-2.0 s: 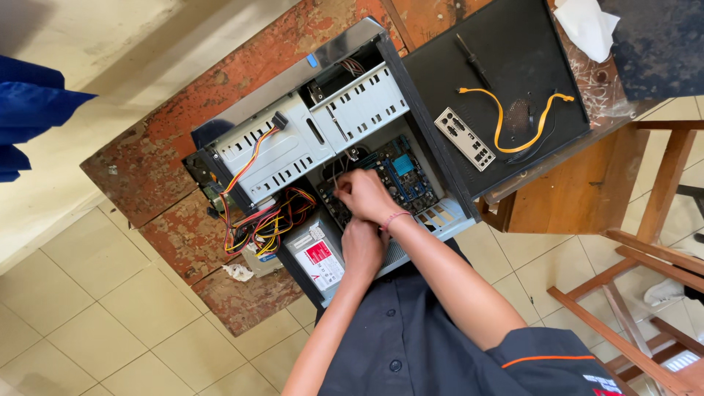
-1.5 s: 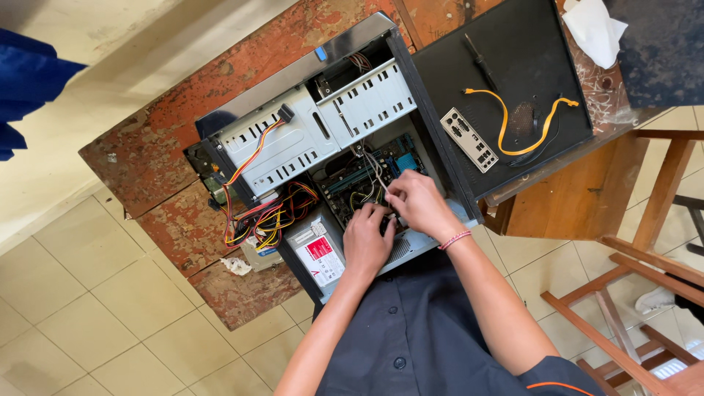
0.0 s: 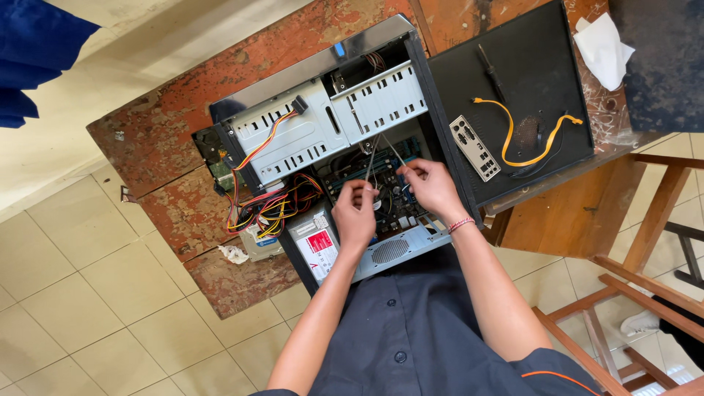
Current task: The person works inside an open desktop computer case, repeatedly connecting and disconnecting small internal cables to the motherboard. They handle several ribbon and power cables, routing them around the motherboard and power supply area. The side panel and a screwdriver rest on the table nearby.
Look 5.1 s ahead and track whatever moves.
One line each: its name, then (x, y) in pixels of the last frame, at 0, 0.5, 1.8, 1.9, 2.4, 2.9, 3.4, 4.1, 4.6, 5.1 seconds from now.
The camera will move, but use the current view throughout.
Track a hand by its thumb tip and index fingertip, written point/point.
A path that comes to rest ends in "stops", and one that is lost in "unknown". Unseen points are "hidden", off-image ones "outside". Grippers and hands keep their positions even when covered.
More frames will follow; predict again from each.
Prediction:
grey front-panel cable: (396, 153) (389, 170) (393, 152) (390, 153) (393, 145) (396, 144) (393, 140) (402, 138) (397, 141) (398, 143)
bundle of thin front-panel wires: (370, 167) (375, 184) (394, 177) (392, 178) (377, 187) (361, 167) (377, 155) (390, 155) (392, 153) (388, 157)
left hand: (369, 188)/(372, 185) (392, 196)/(393, 194) (394, 163)/(397, 158) (393, 164)/(395, 159) (382, 204)/(386, 193) (359, 168)/(348, 158) (371, 164)/(366, 164) (386, 170)/(383, 172) (392, 164)/(393, 166) (385, 168)/(385, 162)
right hand: (405, 171)/(401, 171) (394, 183)/(394, 168) (405, 169)/(405, 165) (401, 160)/(401, 157) (401, 155)/(397, 151) (403, 154)/(397, 151) (394, 151)/(393, 150) (405, 148)/(398, 148) (400, 150)/(395, 150) (398, 151)/(393, 147)

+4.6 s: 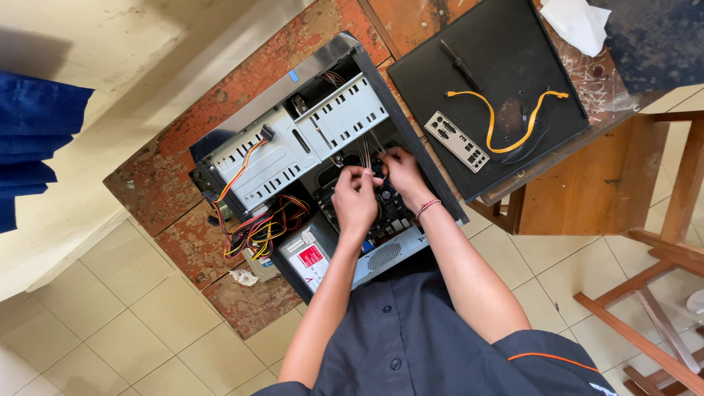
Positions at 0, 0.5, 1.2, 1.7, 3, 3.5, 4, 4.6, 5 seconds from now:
grey front-panel cable: (380, 146) (380, 148) (373, 155) (373, 159) (378, 163) (376, 166) (379, 154) (387, 152) (387, 156)
bundle of thin front-panel wires: (365, 161) (359, 165) (357, 175) (359, 169) (372, 161) (370, 163) (357, 172) (356, 168) (352, 172)
left hand: (366, 171)/(368, 173) (357, 176)/(359, 170) (332, 175)/(333, 173) (333, 170)/(333, 170) (363, 158)/(365, 152) (364, 153)/(364, 154) (362, 174)/(359, 181) (381, 194)/(365, 187) (358, 183)/(327, 179)
right hand: (384, 154)/(380, 154) (381, 156)/(375, 153) (378, 164)/(369, 164) (370, 182)/(368, 183) (378, 160)/(374, 165) (377, 161)/(375, 165) (386, 167)/(384, 158) (383, 163)/(382, 168) (391, 167)/(391, 172)

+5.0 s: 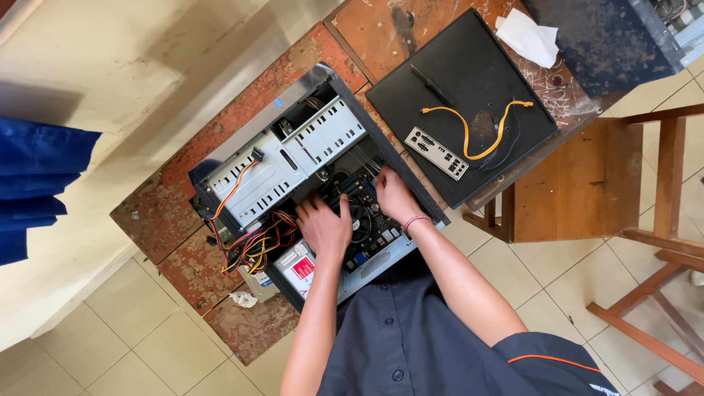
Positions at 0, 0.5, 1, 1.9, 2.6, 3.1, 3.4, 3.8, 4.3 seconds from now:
grey front-panel cable: (372, 172) (356, 169) (368, 170) (359, 176) (361, 182) (356, 188) (358, 194) (365, 183) (342, 182)
bundle of thin front-panel wires: (339, 187) (349, 172) (351, 181) (334, 193) (334, 189) (339, 191) (341, 193) (335, 187) (321, 190)
left hand: (345, 196)/(316, 195) (358, 175)/(359, 179) (354, 176)/(355, 176) (346, 193)/(339, 185) (346, 194)/(342, 192) (350, 200)/(349, 195) (350, 200)/(351, 196) (344, 196)/(346, 193) (329, 194)/(334, 189)
right hand: (375, 181)/(377, 186) (361, 190)/(356, 190) (380, 191)/(382, 174) (364, 200)/(360, 191) (370, 191)/(369, 179) (364, 216)/(362, 209) (370, 214)/(367, 212) (382, 197)/(377, 195) (354, 205)/(352, 199)

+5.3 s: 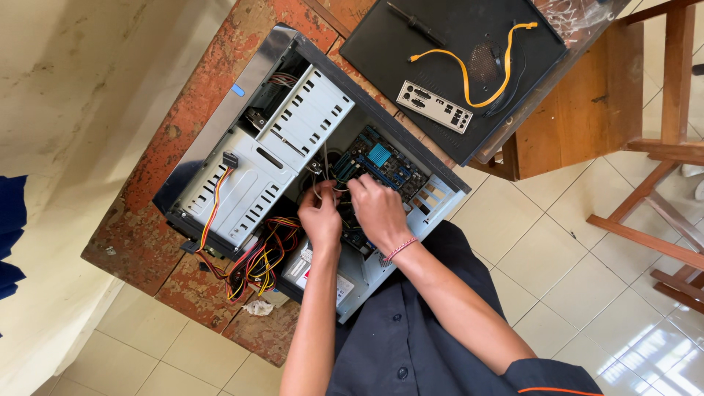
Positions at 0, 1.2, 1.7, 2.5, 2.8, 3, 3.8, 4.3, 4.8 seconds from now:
grey front-panel cable: (333, 183) (331, 175) (365, 158) (367, 150) (363, 157) (354, 168) hidden hidden hidden
left hand: (326, 183)/(332, 181) (335, 183)/(336, 179) (328, 185)/(329, 182) (322, 186)/(322, 184) (332, 189)/(319, 184) (360, 210)/(337, 191) (368, 160)/(367, 165) (374, 146)/(376, 150) (368, 146)/(372, 145)
right hand: (356, 189)/(350, 189) (348, 182)/(342, 182) (393, 170)/(388, 166) (387, 165)/(387, 161) (382, 161)/(379, 158) (379, 172)/(373, 171) (424, 185)/(417, 182) (423, 165)/(414, 162) (425, 167)/(411, 164)

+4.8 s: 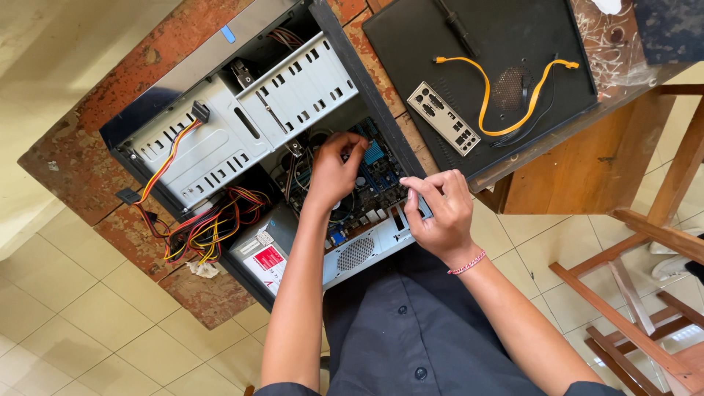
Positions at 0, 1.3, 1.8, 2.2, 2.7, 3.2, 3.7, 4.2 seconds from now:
left hand: (363, 141)/(368, 141) (313, 181)/(313, 180) (315, 174)/(316, 174) (323, 159)/(322, 156) (329, 156)/(333, 150) (325, 154)/(331, 147) (332, 155)/(333, 150) (317, 186)/(316, 187)

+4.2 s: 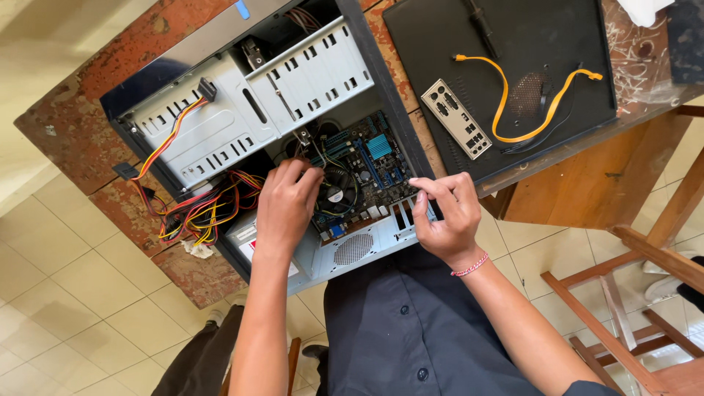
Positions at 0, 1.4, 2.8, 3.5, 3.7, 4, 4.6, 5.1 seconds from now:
grey front-panel cable: (323, 158) (352, 133) hidden hidden hidden hidden (327, 157) (327, 157)
bundle of thin front-panel wires: (304, 156) (297, 161) (297, 161) (297, 161) (297, 161) (297, 161) (291, 168) (304, 161)
left hand: (320, 176)/(318, 177) (391, 173)/(387, 174) (392, 156)/(386, 149) (392, 156)/(388, 155) (368, 157)/(367, 157) (328, 166)/(334, 152) (262, 246)/(255, 239) (255, 245)/(251, 238)
right hand: (424, 190)/(411, 180) (419, 189)/(421, 168) (423, 190)/(423, 170) (425, 190)/(423, 170) (426, 190)/(425, 171) (425, 193)/(423, 173) (300, 198)/(287, 193) (299, 195)/(301, 190)

